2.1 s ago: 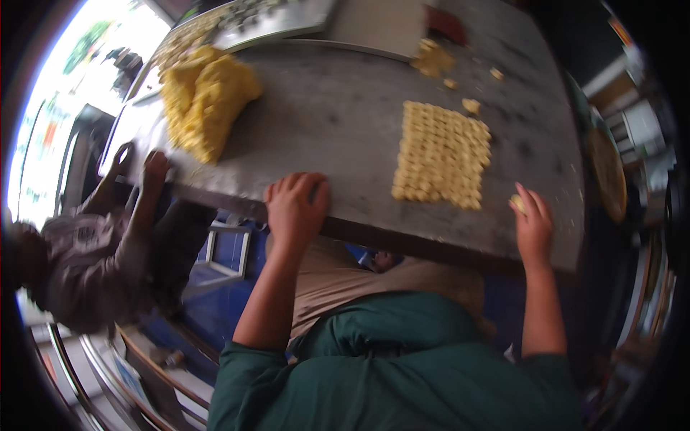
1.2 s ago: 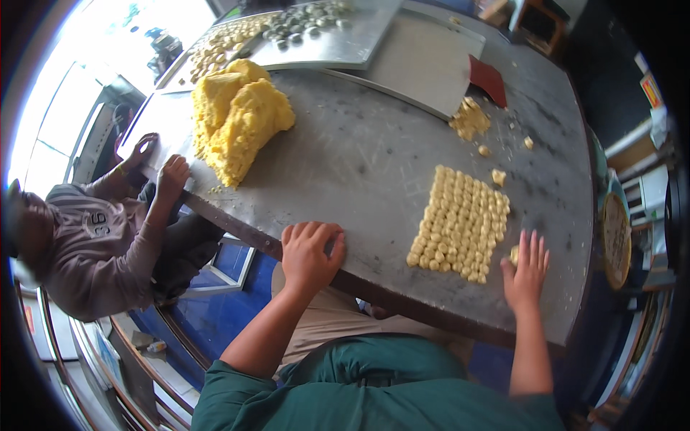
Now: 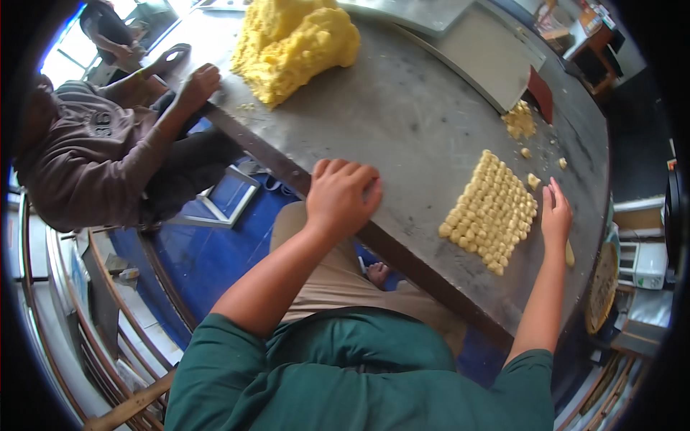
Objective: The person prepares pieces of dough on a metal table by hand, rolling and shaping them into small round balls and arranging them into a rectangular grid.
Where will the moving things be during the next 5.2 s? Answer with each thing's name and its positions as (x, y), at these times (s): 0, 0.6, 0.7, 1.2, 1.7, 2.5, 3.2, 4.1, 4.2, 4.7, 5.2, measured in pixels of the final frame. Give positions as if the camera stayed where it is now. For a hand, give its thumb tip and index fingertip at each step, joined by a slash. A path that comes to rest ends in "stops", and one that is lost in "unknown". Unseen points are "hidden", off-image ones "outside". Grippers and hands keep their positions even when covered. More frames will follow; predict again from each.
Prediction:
small irregular dough lump: (533, 181) (535, 217) (530, 225) (511, 219) hidden hidden hidden hidden (495, 202) hidden hidden
small dough ball: hidden hidden hidden hidden hidden hidden (469, 87) (474, 108) (472, 111) (451, 98) (432, 87)
left hand: (375, 182)/(372, 179) (370, 184)/(366, 183) (367, 185)/(365, 182) (369, 184)/(368, 181) (372, 185)/(370, 181) (483, 148)/(479, 145) (471, 91)/(467, 79) (482, 116)/(485, 110) (482, 117)/(483, 111) (461, 107)/(466, 95) (485, 165)/(480, 156)
right hand: (543, 185)/(551, 175) (543, 213)/(533, 203) (541, 218)/(533, 205) (515, 208)/(510, 198) (484, 148)/(491, 143) (490, 168)/(496, 162) (482, 176)/(488, 170) (475, 189)/(480, 187) (479, 194)/(484, 190) (473, 197)/(481, 191) (474, 207)/(478, 203)

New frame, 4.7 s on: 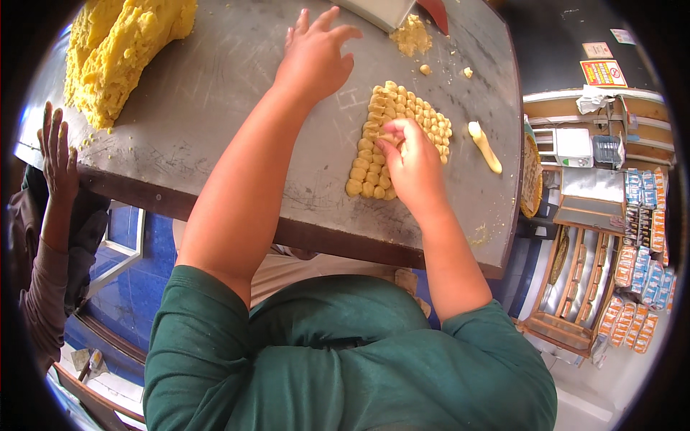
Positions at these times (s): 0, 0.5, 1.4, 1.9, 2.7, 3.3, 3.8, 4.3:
small irregular dough lump: hidden hidden hidden hidden (447, 190) hidden hidden (447, 174)
small dough ball: (333, 30) (305, 23) (305, 23) (305, 23) (305, 23) (305, 23) (305, 23) hidden
small dough ball: hidden hidden (376, 47) (358, 44) (330, 42) (330, 42) (327, 44) hidden
small dough ball: hidden hidden hidden hidden (380, 107) (351, 72) hidden hidden
left hand: (345, 38)/(350, 23) (385, 97)/(375, 87) (380, 54)/(383, 47) (367, 57)/(378, 48) (377, 111)/(369, 97) (361, 73)/(357, 63) (337, 61)/(340, 51) (322, 46)/(316, 33)
right hand: (380, 138)/(388, 129) (385, 150)/(388, 145) (380, 173)/(375, 166) (383, 179)/(376, 168) (437, 185)/(435, 170) (449, 170)/(446, 160) (448, 167)/(444, 157) (441, 168)/(438, 160)

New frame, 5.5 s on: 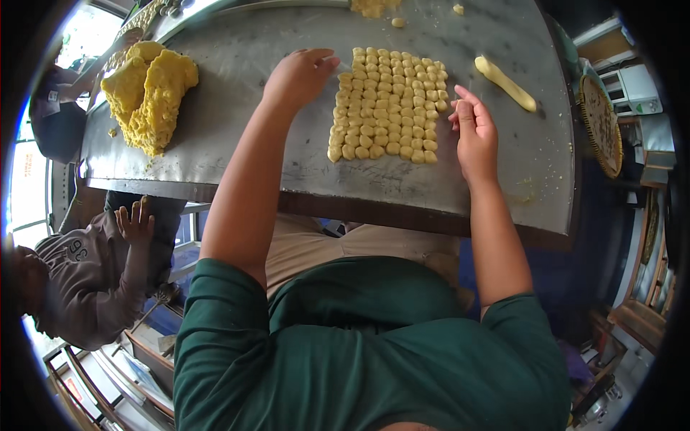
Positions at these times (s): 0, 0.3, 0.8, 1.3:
left hand: (335, 56)/(326, 52) (353, 78)/(337, 70) (320, 46)/(313, 35) (289, 30)/(284, 26)
right hand: (457, 101)/(455, 87) (461, 99)/(453, 93) (436, 118)/(435, 109) (355, 145)/(350, 133)

